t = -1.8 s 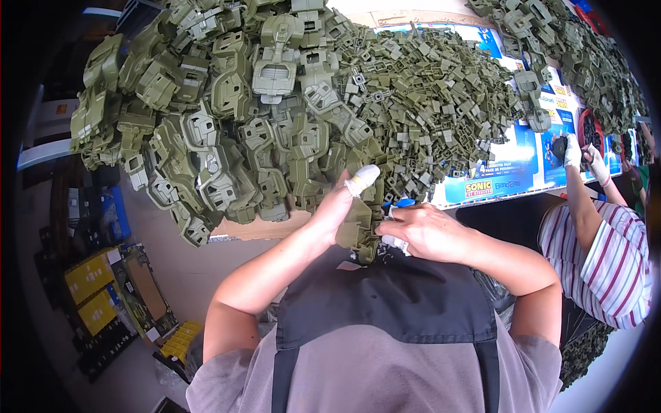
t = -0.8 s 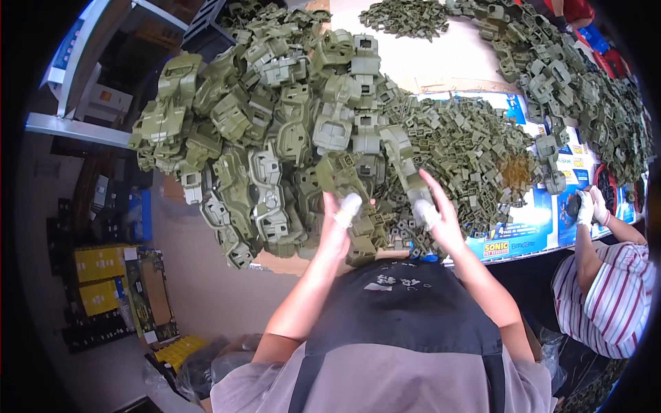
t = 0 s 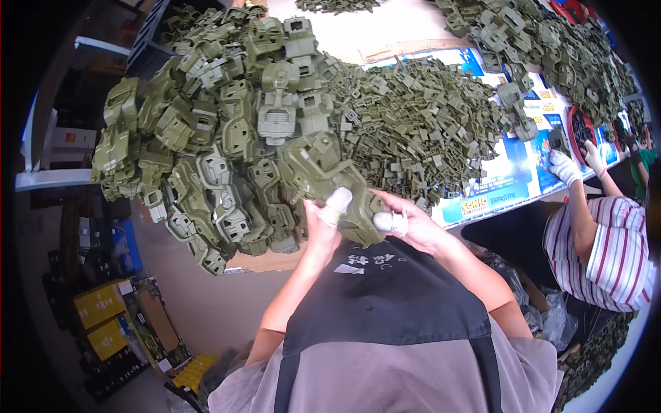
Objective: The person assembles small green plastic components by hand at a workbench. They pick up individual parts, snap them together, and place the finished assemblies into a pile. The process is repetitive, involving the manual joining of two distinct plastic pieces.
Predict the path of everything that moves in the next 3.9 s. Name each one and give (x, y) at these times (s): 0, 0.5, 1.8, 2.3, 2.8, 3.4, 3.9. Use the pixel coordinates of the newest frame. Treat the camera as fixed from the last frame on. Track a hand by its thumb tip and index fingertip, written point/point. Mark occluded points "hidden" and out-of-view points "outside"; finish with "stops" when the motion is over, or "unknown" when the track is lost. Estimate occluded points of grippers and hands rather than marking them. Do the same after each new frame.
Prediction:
green plastic toy vehicle body half: (324, 196) (375, 240) (374, 248) (377, 232) (364, 236) (396, 183) (386, 227)
green plastic toy vehicle body half: (339, 181) (378, 230) (379, 234) (380, 219) (368, 228) (404, 172) (395, 214)
left hand: (338, 194)/(317, 173) (364, 250)/(395, 212) (363, 246)/(388, 212) (380, 232)/(383, 170) (365, 251)/(364, 211) (373, 221)/(319, 153) (381, 242)/(385, 192)
right hand: (383, 214)/(373, 183) (402, 253)/(400, 219) (396, 242)/(392, 207) (409, 230)/(405, 190) (375, 249)/(360, 204) (411, 178)/(409, 129) (409, 233)/(403, 178)

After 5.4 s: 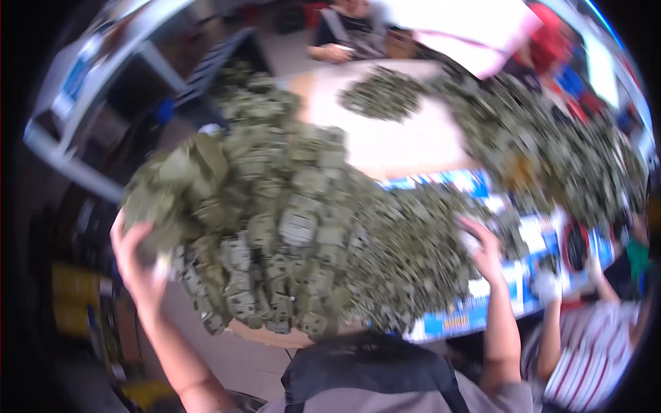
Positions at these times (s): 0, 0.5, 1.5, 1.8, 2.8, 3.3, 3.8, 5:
green plastic toy vehicle body half: (165, 217) (345, 303) (340, 312) (344, 322) (335, 307) (338, 311) (341, 307) (354, 316)
green plastic toy vehicle body half: (176, 201) (358, 298) (352, 264) stops
small green plastic insert: hidden hidden (389, 298) (374, 309) hidden hidden hidden hidden
small green plastic insert: hidden hidden hidden hidden (416, 271) (416, 274) (422, 266) (369, 326)
left hand: (169, 243)/(147, 223) (360, 344)/(327, 286) (334, 304)/(334, 287) (355, 325)/(366, 300) (336, 291)/(342, 281) (329, 296)/(346, 298) (332, 296)/(348, 299) (341, 301)/(355, 312)
right hand: (463, 239)/(461, 220) (359, 336)/(372, 293) (388, 305)/(382, 291) (385, 319)/(379, 307) (419, 283)/(414, 267) (416, 284)/(419, 273) (417, 276)/(428, 258) (368, 344)/(365, 333)

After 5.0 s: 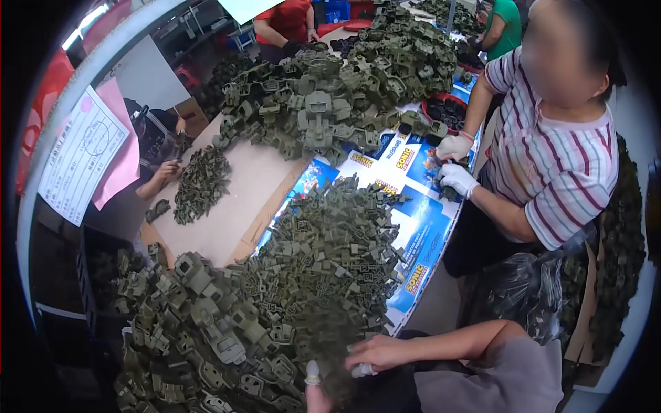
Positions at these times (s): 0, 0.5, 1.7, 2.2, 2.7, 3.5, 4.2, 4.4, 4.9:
green plastic toy vehicle body half: (330, 361) (334, 360) (342, 371) (342, 370) (279, 368) (293, 366) (367, 374) stops
green plastic toy vehicle body half: (288, 330) (288, 330) (288, 330) (288, 330) (306, 319) (290, 354) (358, 370) stops
small green plastic insert: (346, 358) (346, 356) (357, 373) (358, 373) hidden hidden hidden hidden hidden
left hand: (309, 362)/(329, 357) (308, 358)/(329, 354) (322, 355)/(341, 344) (329, 361)/(332, 350) (246, 364)/(256, 343) (299, 360)/(280, 354) (364, 383)/(360, 352) (365, 379)/(358, 353) (358, 378)/(358, 347)
right hand: (361, 369)/(349, 365) (368, 367)/(350, 366) (379, 365)/(365, 373) (379, 369)/(363, 377) (338, 333)/(313, 315) (334, 361)/(316, 339) (387, 363)/(365, 348) (381, 364)/(364, 351) (379, 364)/(360, 348)

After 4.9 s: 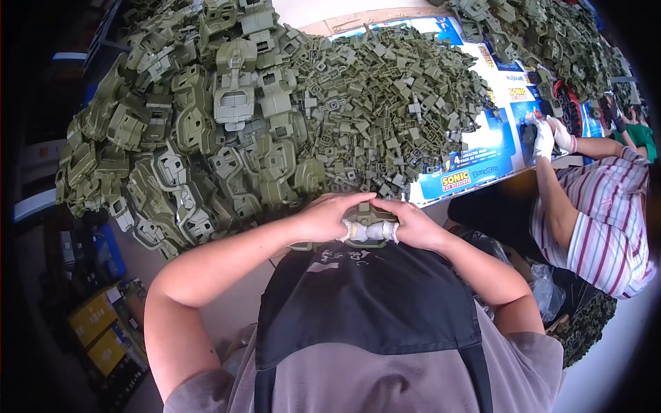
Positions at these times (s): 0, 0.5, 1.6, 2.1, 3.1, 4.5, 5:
green plastic toy vehicle body half: (356, 229) (364, 218) (333, 184) (338, 191) hidden hidden hidden
green plastic toy vehicle body half: (362, 215) (364, 203) (348, 175) (351, 183) hidden hidden hidden
left hand: (347, 228)/(374, 194) (333, 231)/(339, 174) (323, 195)/(295, 149) (314, 211)/(280, 154) (285, 113)/(260, 50) unknown
right hand: (378, 229)/(371, 198) (403, 226)/(400, 194) (361, 183)/(372, 113) (391, 193)/(385, 150) (508, 59)/(512, 53) unknown

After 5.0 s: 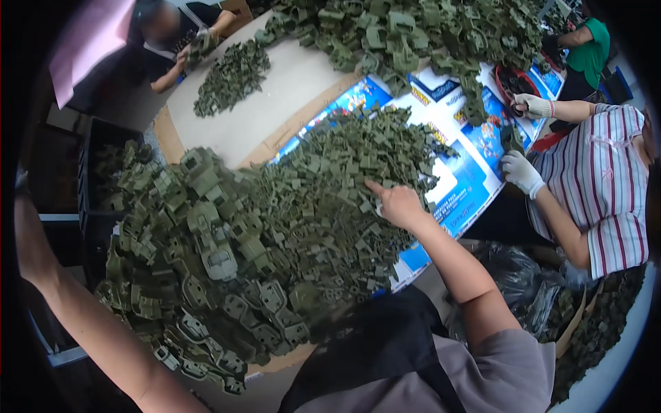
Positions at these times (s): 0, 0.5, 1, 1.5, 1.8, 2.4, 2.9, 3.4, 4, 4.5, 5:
green plastic toy vehicle body half: (277, 307) (277, 307) (277, 307) (277, 307) (267, 308) (306, 344) (273, 320) (293, 322) (312, 333) (324, 329) (302, 319)
green plastic toy vehicle body half: hidden hidden hidden hidden hidden (311, 322) (308, 260) (294, 265) stops
small green plastic insert: hidden hidden hidden hidden hidden hidden hidden (340, 255) (336, 295) (343, 296) hidden
right hand: (386, 202)/(368, 175) (366, 235)/(343, 210) (369, 220)/(352, 192) (382, 277)/(363, 260) (359, 301)/(341, 291) (352, 308)/(308, 287) (339, 278)/(332, 241) (344, 270)/(345, 256) (357, 301)/(340, 292) (358, 299)/(343, 294) (372, 213)/(375, 205)

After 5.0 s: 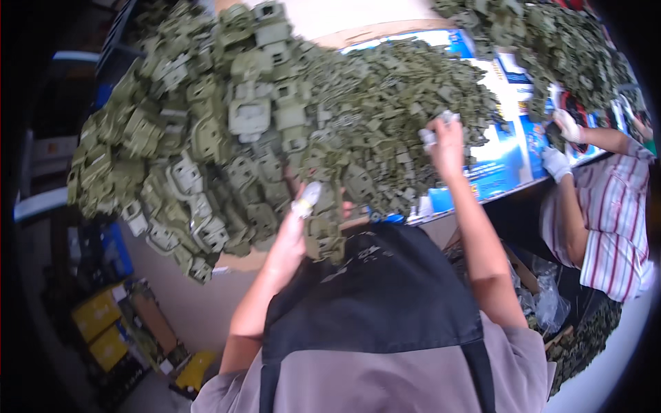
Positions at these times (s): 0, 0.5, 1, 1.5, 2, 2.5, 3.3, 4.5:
green plastic toy vehicle body half: (322, 206) (335, 219) (336, 223) (285, 196) (324, 202) (356, 203) (367, 243) (346, 235)
green plastic toy vehicle body half: (360, 186) (360, 186) (360, 186) (344, 148) (359, 191) (368, 192) (372, 230) (353, 223)
small green plastic insert: (434, 126) (353, 232) (353, 239) hidden hidden hidden hidden hidden
left hand: (309, 185)/(335, 186) (328, 191)/(336, 188) (333, 201)/(329, 197) (279, 187)/(275, 171) (327, 186)/(302, 168) (344, 221)/(316, 168) (348, 247)/(376, 212) (339, 249)/(341, 203)
right hand: (423, 136)/(431, 129) (379, 244)/(361, 240) (373, 249)/(358, 247) (368, 195)/(361, 151) (354, 223)/(348, 176) (385, 214)/(378, 177) (398, 245)/(381, 215) (360, 239)/(338, 196)

